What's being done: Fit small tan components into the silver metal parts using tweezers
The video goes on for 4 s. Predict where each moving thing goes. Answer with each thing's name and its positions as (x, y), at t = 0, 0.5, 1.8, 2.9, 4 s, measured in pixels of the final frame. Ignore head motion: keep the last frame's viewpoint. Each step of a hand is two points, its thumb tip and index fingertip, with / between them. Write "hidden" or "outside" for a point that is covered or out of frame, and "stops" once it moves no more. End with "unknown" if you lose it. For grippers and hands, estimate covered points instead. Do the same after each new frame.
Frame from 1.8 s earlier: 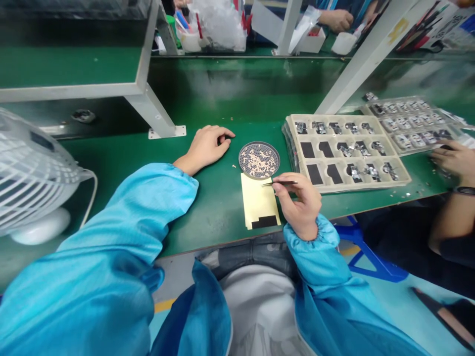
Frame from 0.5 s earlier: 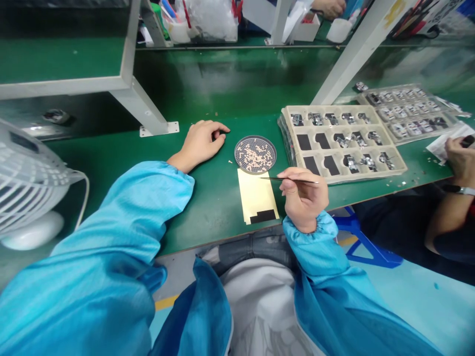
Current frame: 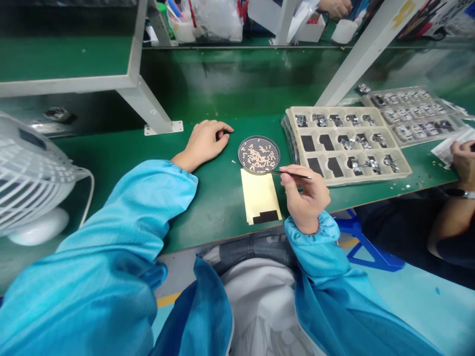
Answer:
black tweezers: (289, 174) (255, 177) (249, 163) (262, 164) (248, 163)
right hand: (284, 176)/(288, 172) (248, 182)/(248, 176) (246, 165)/(251, 160) (257, 170)/(261, 165) (252, 173)/(256, 173)

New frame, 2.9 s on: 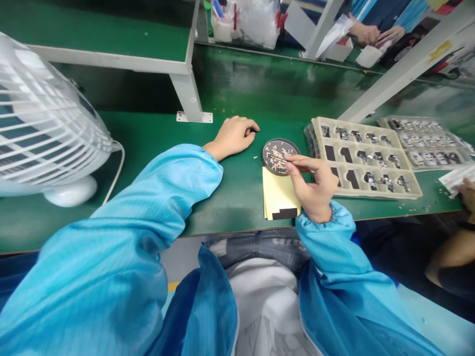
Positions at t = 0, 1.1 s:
black tweezers: (292, 163) (278, 161)
right hand: (286, 168)/(292, 164) (280, 171)/(285, 171)

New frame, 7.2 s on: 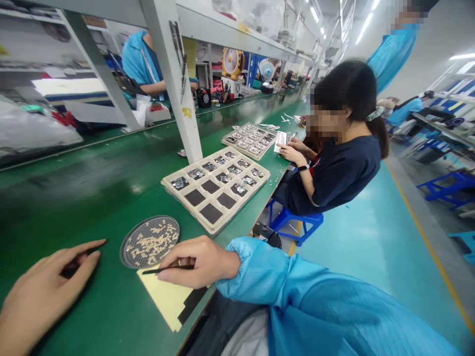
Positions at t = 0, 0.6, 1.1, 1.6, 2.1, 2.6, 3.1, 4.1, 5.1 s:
black tweezers: (169, 268) (168, 270) (168, 270) (183, 257) (189, 250) (196, 246) (190, 257) hidden hidden
right hand: (154, 284)/(160, 271) (153, 283)/(160, 272) (154, 284)/(160, 274) (155, 285)/(171, 263) (162, 271)/(179, 260) (177, 261)/(187, 256) (182, 256)/(184, 268) (191, 245)/(188, 263) (194, 250)/(192, 269)

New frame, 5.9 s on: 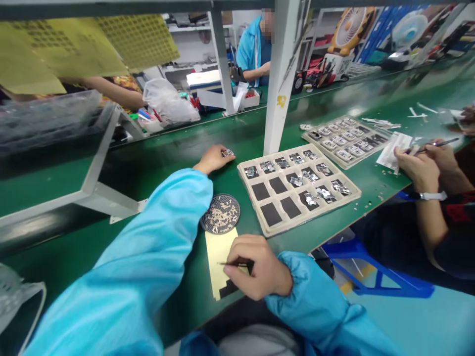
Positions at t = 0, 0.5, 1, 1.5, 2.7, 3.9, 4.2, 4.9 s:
black tweezers: (236, 264) (238, 248) (230, 253) (228, 250) (233, 256) (235, 251) (237, 249) (254, 162)
silver metal housing: (227, 153) (160, 283) (186, 286) (187, 287) (189, 283) (187, 285) (181, 292) (139, 315)
left hand: (233, 159)/(226, 154) (212, 262)/(204, 230) (216, 262)/(221, 253) (213, 261)/(221, 251) (215, 259)/(223, 247) (215, 259)/(224, 246) (215, 258)/(222, 246) (201, 242)/(215, 232)
right hand: (226, 269)/(233, 272) (233, 244)/(233, 249) (223, 250)/(229, 253) (216, 259)/(225, 255) (219, 265)/(223, 257) (219, 262)/(226, 253) (224, 258)/(230, 252) (252, 174)/(258, 169)

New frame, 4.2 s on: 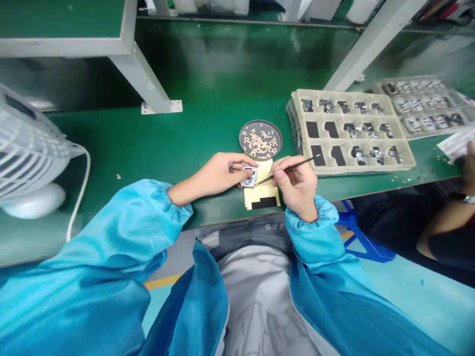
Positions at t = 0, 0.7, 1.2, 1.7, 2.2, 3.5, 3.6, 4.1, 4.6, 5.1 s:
black tweezers: (288, 168) (313, 92) (271, 144) (268, 154) (268, 149) (269, 147) (267, 149) (264, 148) (263, 155) (266, 144)
silver metal housing: (249, 177) (243, 166) (228, 158) (224, 156) (229, 148) (232, 153) (231, 153) (236, 149) (231, 155) (226, 150)
small black and silver metal part: (307, 105) (307, 104) (246, 154) (243, 162) (244, 154) (246, 153) (245, 153) (242, 150) (236, 156) (228, 150)
left hand: (253, 174)/(258, 168) (249, 152)/(256, 153) (247, 154)/(243, 148) (239, 140)/(239, 145) (239, 146)/(247, 138) (252, 158)/(252, 152) (252, 158)/(251, 156) (247, 157)/(244, 158) (241, 161)/(245, 158) (234, 151)/(234, 155)
right hand: (273, 172)/(276, 171) (302, 108)/(311, 104) (250, 150)/(256, 147) (243, 161)/(251, 166) (245, 153)/(252, 161) (243, 157)/(253, 154) (241, 159)/(253, 155) (242, 157)/(250, 146) (246, 160)/(247, 157) (263, 146)/(258, 141)

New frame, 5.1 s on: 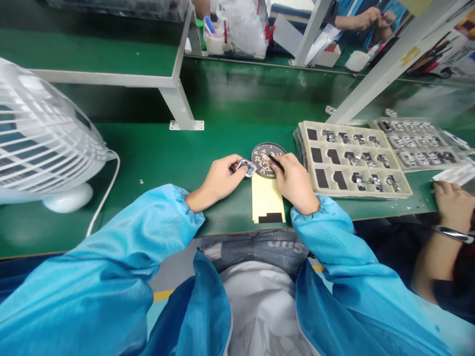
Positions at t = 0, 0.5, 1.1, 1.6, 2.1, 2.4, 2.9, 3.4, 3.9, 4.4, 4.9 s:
black tweezers: (277, 163) (281, 180) (276, 192) (276, 193) (276, 190) (277, 182) (275, 198) (271, 192) (294, 195) (294, 194) (290, 185)
silver metal housing: (246, 167) (225, 108) (207, 104) stops
small black and silver metal part: (247, 167) (225, 108) (207, 104) stops
silver metal housing: (330, 110) (330, 110) (330, 110) (330, 110) (330, 110) (330, 110) (330, 110) (330, 110) (330, 110) (334, 100) (290, 165)
round black dish of tan components: (269, 160) (269, 160) (269, 160) (269, 160) (269, 160) (269, 160) (265, 172) (261, 170) stops
left hand: (247, 167)/(247, 171) (226, 115)/(220, 104) (245, 143)/(250, 143) (245, 144)/(250, 143) (246, 144)/(251, 143) (245, 144)/(251, 143) (246, 144)/(251, 143) (246, 143)/(251, 143) (279, 125)/(282, 122) (309, 113)/(306, 106) (259, 156)/(259, 152)
right hand: (274, 165)/(270, 160) (271, 180)/(274, 182) (266, 193)/(268, 196) (266, 195)/(268, 197) (268, 191)/(268, 185) (272, 183)/(271, 177) (265, 204)/(267, 193) (262, 196)/(264, 187) (286, 197)/(280, 191) (286, 194)/(288, 200) (275, 194)/(276, 193)

